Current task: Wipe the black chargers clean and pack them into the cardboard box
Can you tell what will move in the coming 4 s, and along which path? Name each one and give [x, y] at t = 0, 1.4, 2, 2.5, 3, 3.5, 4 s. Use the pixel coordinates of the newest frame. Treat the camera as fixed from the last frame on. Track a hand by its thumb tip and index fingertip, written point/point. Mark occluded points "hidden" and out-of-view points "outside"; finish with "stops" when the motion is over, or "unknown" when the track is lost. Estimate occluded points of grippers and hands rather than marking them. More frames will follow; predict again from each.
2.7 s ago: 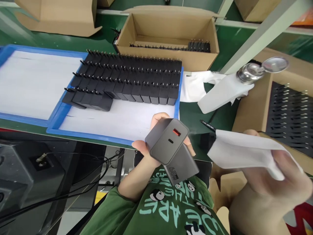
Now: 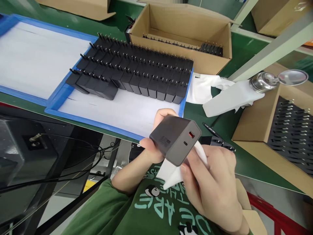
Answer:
pair of black chargers: [175, 139] [177, 122] [177, 124] [178, 126] [199, 128] [237, 147] [231, 147]
white wiping cloth: [177, 170] [234, 145] [183, 144] [252, 146] [203, 125] stops
left hand: [137, 145]/[173, 120] [156, 111]/[178, 114] unknown
right hand: [181, 166]/[176, 151] [235, 158]/[238, 142] [193, 148]/[171, 151] [263, 153]/[278, 139] [188, 151]/[214, 141] [200, 154]/[241, 143] [218, 169]/[231, 140]

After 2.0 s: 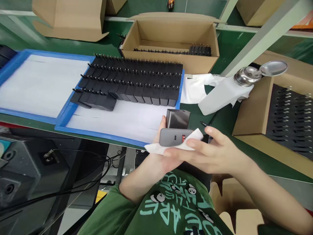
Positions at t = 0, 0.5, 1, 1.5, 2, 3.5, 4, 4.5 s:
pair of black chargers: [169, 127] [168, 129] [179, 129] [211, 143] [213, 143] outside outside outside
white wiping cloth: [176, 146] [239, 139] [191, 125] stops
black charger: [214, 142] [214, 142] [214, 142] [214, 142] [214, 142] [214, 142] [207, 135] [199, 126]
black charger: [227, 148] [227, 148] [227, 148] [227, 148] [227, 148] [227, 148] [227, 148] [213, 146]
right hand: [187, 147]/[166, 153] [252, 146]/[258, 131] [184, 151]/[195, 139] [194, 153]/[226, 138] [213, 166]/[221, 136] outside [287, 155]/outside unknown

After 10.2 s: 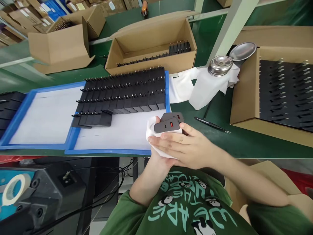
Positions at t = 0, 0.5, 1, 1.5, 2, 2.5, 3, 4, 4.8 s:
white wiping cloth: [159, 138] [227, 122] [176, 147] [186, 133] [176, 142] [176, 144] [225, 116] [182, 136] [192, 133]
black charger: [174, 117] [168, 116] [167, 123] [174, 120] [167, 119] [168, 121] [168, 122] [178, 124] [172, 146]
black charger: [167, 126] [165, 131] [169, 133] [174, 134] [166, 134] [169, 138] [173, 142] [175, 157] [191, 146]
left hand: [152, 131]/[168, 133] [152, 117]/[172, 119] [163, 117]/[177, 118] [162, 117]/[180, 119] [156, 119]/[171, 119] [161, 115]/[183, 116] [148, 116]/[175, 122] [157, 115]/[189, 132] [198, 162]/[182, 130]
right hand: [168, 156]/[152, 144] [249, 119]/[234, 96] [166, 165]/[148, 140] [190, 126]/[174, 116] [180, 149]/[167, 132] [171, 144]/[155, 130] [211, 114]/[216, 111] [174, 130]/[170, 121] [189, 126]/[183, 128]

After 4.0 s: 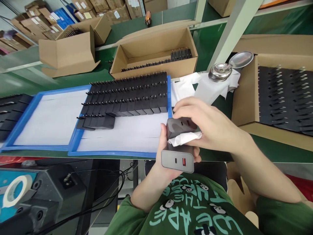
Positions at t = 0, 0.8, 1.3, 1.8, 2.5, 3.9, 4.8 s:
white wiping cloth: [185, 138] [194, 135] [215, 165] [223, 162] [219, 69] hidden [183, 157]
black charger: [181, 127] [175, 148] [154, 156] [192, 146] [177, 134] [189, 151] [174, 160]
black charger: [178, 159] [193, 149] [177, 156] [185, 171] [181, 165] [185, 174] [188, 179]
left hand: [160, 118]/[191, 135] [201, 164]/[185, 133] [188, 185]/[169, 133] [193, 166]/[183, 127] [175, 136]/[174, 128] [184, 160]/[193, 151] [192, 166]/[171, 123]
right hand: [177, 132]/[174, 124] [192, 128]/[186, 131] [214, 159]/[204, 163] [193, 161]/[197, 152] [234, 72]/[211, 61] unknown

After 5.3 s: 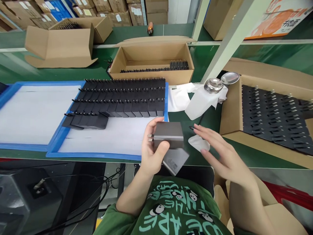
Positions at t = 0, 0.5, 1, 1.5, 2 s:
black charger: [168, 135] [186, 146] [188, 151] [196, 158] [223, 146]
black charger: [175, 159] [170, 152] [171, 155] [175, 155] [179, 156]
left hand: [168, 140]/[162, 120] [196, 163]/[184, 125] [196, 165]/[186, 135] [199, 180]/[188, 137] [192, 190]/[175, 134]
right hand: [200, 155]/[193, 133] [184, 163]/[189, 132] [199, 163]/[189, 136] [203, 161]/[191, 145] [227, 153]/[225, 136]

